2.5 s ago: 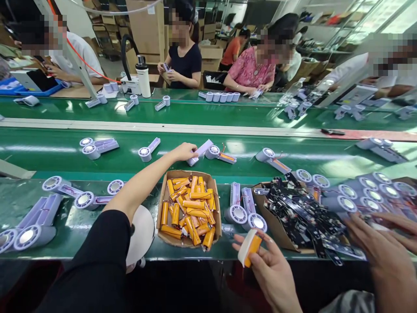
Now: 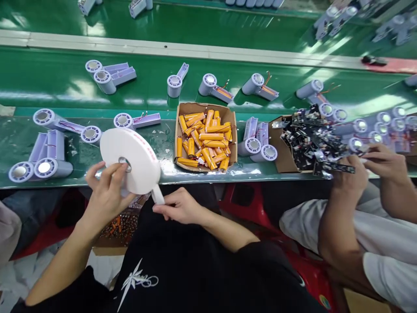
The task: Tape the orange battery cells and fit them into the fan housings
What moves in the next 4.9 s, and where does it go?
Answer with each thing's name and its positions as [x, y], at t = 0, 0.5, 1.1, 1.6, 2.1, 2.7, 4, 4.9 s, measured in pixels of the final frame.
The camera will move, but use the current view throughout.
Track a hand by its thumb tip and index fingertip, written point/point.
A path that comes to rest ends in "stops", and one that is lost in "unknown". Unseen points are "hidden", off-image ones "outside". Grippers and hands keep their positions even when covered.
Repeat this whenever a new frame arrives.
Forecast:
white tape roll: [130, 161] [124, 147] [141, 154] [140, 153] [142, 163] [155, 161] [155, 161] [142, 166]
orange battery cell: hidden hidden [189, 144] [195, 147] [337, 105] [280, 136] hidden [274, 85]
lilac fan housing: [177, 81] [177, 81] [177, 81] [177, 81] [177, 81] [217, 69] [216, 81] [265, 80]
left hand: [133, 184]/[126, 162] [133, 174]/[126, 154] [138, 174]/[146, 156] [158, 176]/[152, 157] [150, 186]/[146, 165] [208, 96]/[205, 88] [212, 83]/[212, 77] [139, 188]/[143, 167]
right hand: [150, 210]/[158, 215] [194, 145]/[186, 145] [184, 154]/[180, 154] [191, 152]/[189, 136] [338, 110]/[379, 76] [279, 138]/[288, 124] [218, 99]/[214, 97] [229, 140]/[237, 117]

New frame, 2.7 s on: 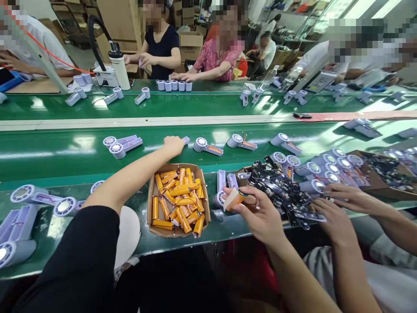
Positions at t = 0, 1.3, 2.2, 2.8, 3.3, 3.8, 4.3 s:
white tape roll: [127, 237] [127, 237] [114, 236] [42, 227] [104, 234] [127, 270] [122, 246]
orange battery cell: [235, 201] hidden [220, 159] stops
orange battery cell: hidden hidden [138, 267] [130, 301] [147, 258] [196, 274] [238, 251]
lilac fan housing: [182, 142] [182, 151] [211, 156] stops
lilac fan housing: [124, 148] [124, 148] [124, 148] [124, 148] [124, 148] [124, 148] [164, 144]
left hand: [183, 155]/[181, 149] [181, 150]/[182, 144] [110, 263]/[118, 234] [80, 246]/[67, 222] [107, 253]/[118, 236] [132, 282]/[132, 257] [164, 155]/[161, 150]
right hand: [231, 205]/[235, 192] [190, 158]/[188, 155] [184, 215]/[190, 191] [133, 303]/[128, 294] [148, 249]/[147, 224] [208, 221]/[211, 196] [225, 227]/[237, 214]

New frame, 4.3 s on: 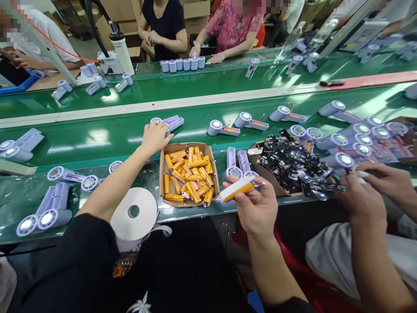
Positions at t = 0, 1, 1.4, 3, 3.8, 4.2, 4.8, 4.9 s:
white tape roll: [134, 213] [134, 213] [134, 213] hidden [128, 204] [133, 213] [126, 202] [126, 202]
orange battery cell: [238, 190] [188, 134] [188, 135] [244, 129] stops
orange battery cell: hidden hidden hidden hidden [165, 200] [262, 158] [263, 187] [262, 193]
lilac fan housing: [171, 127] [182, 135] [182, 134] [212, 127] stops
lilac fan housing: [163, 121] [163, 121] [163, 121] [163, 121] [163, 121] [163, 121] [204, 116] [204, 117]
left hand: [171, 137]/[168, 132] [186, 126]/[185, 130] [190, 124]/[190, 124] unknown
right hand: [232, 194]/[245, 183] [188, 140]/[186, 133] [191, 138]/[187, 134] [168, 181]/[173, 177] [157, 213]/[162, 197] [248, 163]/[251, 149] [258, 188]/[270, 181] [259, 194]/[268, 185]

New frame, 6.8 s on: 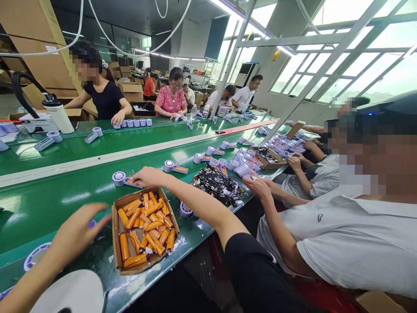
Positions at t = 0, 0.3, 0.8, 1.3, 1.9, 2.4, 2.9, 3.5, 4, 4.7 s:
white tape roll: [68, 296] [58, 298] [45, 302] [56, 291] [72, 281] [79, 272] [86, 265] [98, 259] [98, 257] [96, 251]
orange battery cell: hidden hidden hidden hidden hidden [152, 204] [147, 202] [153, 196] [151, 185] [138, 224]
right hand: [136, 186]/[133, 187] [150, 266]/[143, 267] outside [160, 208]/[154, 204] [155, 209]/[161, 201] [159, 207]/[154, 202] [149, 200]/[142, 194] [151, 190]/[148, 186] [144, 177]/[143, 175] [138, 228]/[130, 222]

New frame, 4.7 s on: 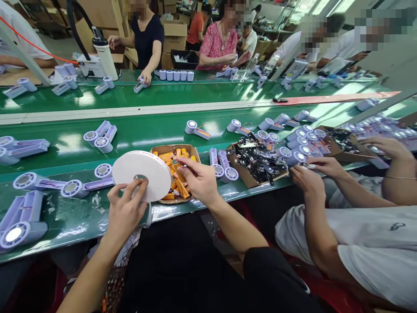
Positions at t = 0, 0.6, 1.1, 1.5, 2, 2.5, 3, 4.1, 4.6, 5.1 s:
white tape roll: [141, 177] [141, 167] [131, 191] [124, 206] [124, 206] [124, 206] [124, 206] [124, 206] [125, 208] [122, 199]
orange battery cell: [176, 165] [199, 160] [211, 145] [207, 166] [197, 129] [165, 126] [171, 127] hidden [198, 126] [198, 126]
orange battery cell: hidden hidden hidden hidden hidden hidden hidden hidden [165, 168] [172, 176]
lilac fan housing: [106, 140] [106, 140] [106, 140] [116, 128] [152, 129] [156, 130] [159, 131] [164, 129] [170, 132] [170, 132]
left hand: [140, 196]/[148, 180] [154, 196]/[157, 174] unknown
right hand: [175, 169]/[170, 162] [185, 164]/[188, 152] [216, 148]/[221, 137] [206, 171]/[211, 159] [194, 135]/[198, 120] [164, 130]/[161, 122] [170, 131]/[167, 123] [170, 139]/[168, 137] [168, 169]/[162, 168] [165, 191]/[166, 170]

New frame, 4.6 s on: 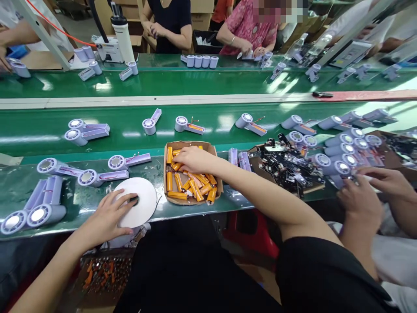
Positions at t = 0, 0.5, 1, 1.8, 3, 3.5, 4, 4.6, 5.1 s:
white tape roll: [135, 202] [133, 196] [141, 192] [133, 206] [143, 199] [143, 199] [143, 199] [143, 199] [127, 211]
orange battery cell: [177, 165] [187, 180] [177, 189] [271, 162] [188, 122] [188, 128] [188, 128] [200, 129] [200, 129]
lilac fan housing: [151, 122] [151, 122] [151, 122] [151, 122] [180, 130] [184, 130] [184, 128] [193, 127] [193, 127]
left hand: [129, 224]/[138, 203] [141, 220]/[137, 202] [147, 210]/[149, 193] [143, 227]/[140, 209] [179, 126]/[178, 125] [183, 123]/[183, 124] [185, 120]/[186, 121] [167, 152]/[169, 141] [133, 232]/[131, 212]
right hand: [180, 166]/[174, 165] [179, 195]/[181, 170] [170, 203]/[170, 180] [252, 171]/[259, 156] [186, 125]/[184, 119] [188, 132]/[186, 127] [187, 128]/[184, 129] [213, 155]/[215, 162] [159, 221]/[161, 224]

